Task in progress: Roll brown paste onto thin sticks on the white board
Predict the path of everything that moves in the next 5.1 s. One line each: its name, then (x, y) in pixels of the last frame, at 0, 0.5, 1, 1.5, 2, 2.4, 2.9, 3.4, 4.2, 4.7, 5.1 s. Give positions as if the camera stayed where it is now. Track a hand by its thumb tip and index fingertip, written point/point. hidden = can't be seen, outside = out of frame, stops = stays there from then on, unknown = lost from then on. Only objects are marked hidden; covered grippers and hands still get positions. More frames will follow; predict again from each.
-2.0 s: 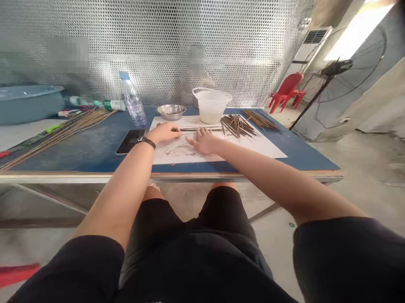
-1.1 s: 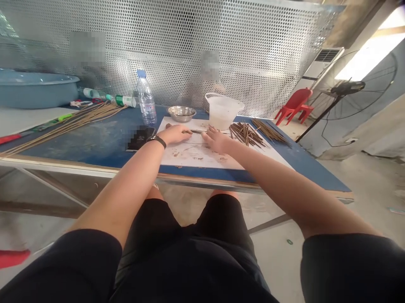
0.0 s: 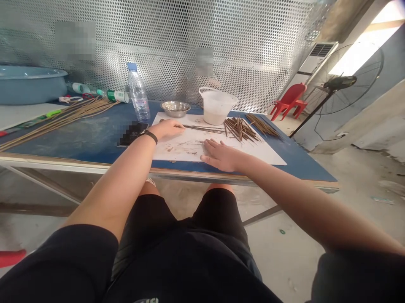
right hand: (198, 158)/(201, 143) (190, 147)/(199, 138) (195, 164)/(203, 147) (191, 141)/(201, 132) (199, 170)/(203, 151) (188, 142)/(197, 133) (193, 171)/(198, 152) (181, 140)/(185, 133) (187, 148)/(196, 137) (189, 169)/(192, 149) (182, 147)/(188, 137)

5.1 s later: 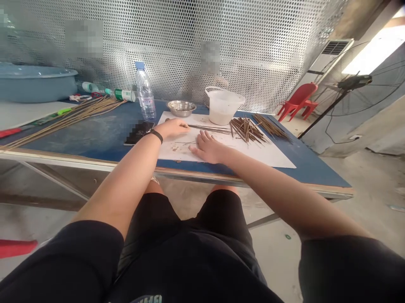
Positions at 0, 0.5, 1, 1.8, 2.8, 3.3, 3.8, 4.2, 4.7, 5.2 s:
thin stick coated in brown paste: (211, 145) (210, 138) (210, 135) (206, 142) (202, 141) (202, 137) (204, 147) (203, 140) (206, 148) (206, 141)
left hand: (190, 131)/(188, 132) (193, 133)/(189, 134) (194, 131)/(186, 136) (192, 132)/(183, 135) (190, 140)/(187, 141) (188, 130)/(181, 133) stops
right hand: (187, 146)/(193, 136) (210, 139)/(209, 139) (209, 138)/(209, 137) (202, 143)/(203, 142) (198, 141)/(197, 142) (181, 133)/(194, 126) (186, 154)/(199, 141) (186, 133)/(200, 126) (194, 160)/(200, 144) (191, 136)/(199, 130)

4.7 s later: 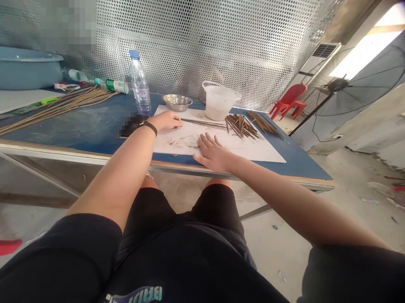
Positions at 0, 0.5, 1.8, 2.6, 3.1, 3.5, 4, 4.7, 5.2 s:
right hand: (190, 154)/(197, 139) (188, 131)/(196, 125) (193, 159)/(200, 143) (193, 151)/(199, 138) (191, 135)/(197, 129) (195, 151)/(201, 138) (195, 140)/(201, 132) (215, 152)/(216, 138) (206, 140)/(205, 141)

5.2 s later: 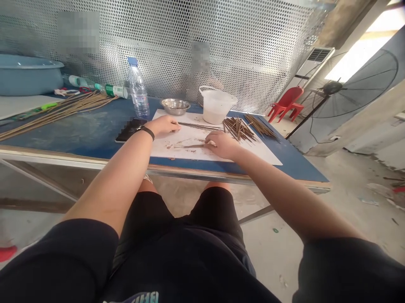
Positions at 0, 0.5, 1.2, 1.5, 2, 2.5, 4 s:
thin stick coated in brown paste: (199, 146) (196, 151) (198, 150) (200, 151) (200, 144) (194, 138) (174, 149)
left hand: (181, 131)/(176, 133) (182, 131)/(177, 133) (182, 131)/(176, 133) (182, 131)/(176, 133) (181, 131)/(178, 133) (195, 133)/(191, 132) (200, 166)/(189, 143)
right hand: (204, 144)/(203, 145) (182, 177)/(183, 152) (181, 162)/(187, 144) (184, 168)/(189, 150) (215, 141)/(214, 141) (200, 140)/(199, 143) (206, 129)/(211, 135)

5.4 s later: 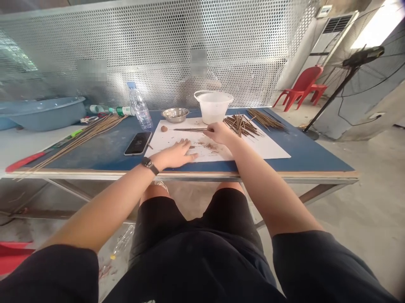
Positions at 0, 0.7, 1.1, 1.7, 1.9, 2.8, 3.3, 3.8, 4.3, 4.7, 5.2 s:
thin stick coated in brown paste: (177, 151) (179, 149) (179, 152) (181, 152) (181, 152) (185, 147) (184, 149) (184, 152) (186, 149) (183, 153) (187, 150)
left hand: (200, 154)/(190, 140) (199, 153)/(190, 137) (200, 173)/(192, 149) (206, 163)/(196, 143) (208, 171)/(197, 148) (170, 113)/(172, 124) (170, 114)/(171, 124) (173, 118)/(173, 127) stops
right hand: (204, 132)/(209, 137) (203, 132)/(209, 137) (203, 132)/(209, 137) (203, 132)/(210, 136) (203, 131)/(211, 135) (180, 142)/(181, 142) (162, 156)/(176, 146) (170, 170)/(180, 153) (164, 150)/(177, 141) (164, 172)/(178, 157) (168, 156)/(179, 145)

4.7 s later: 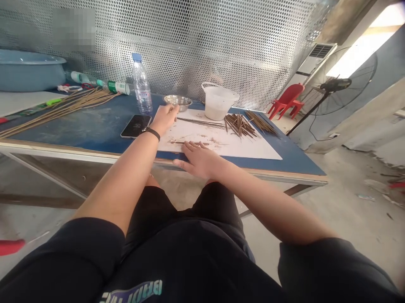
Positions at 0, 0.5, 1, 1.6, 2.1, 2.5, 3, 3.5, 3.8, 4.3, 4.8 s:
right hand: (170, 160)/(180, 146) (171, 144)/(181, 135) (171, 136)/(183, 130) (173, 147)/(183, 136) (174, 148)/(183, 135) (174, 139)/(185, 130) (178, 154)/(186, 138) (175, 146)/(183, 135) (180, 163)/(187, 146) (181, 152)/(187, 139) (179, 143)/(187, 135)

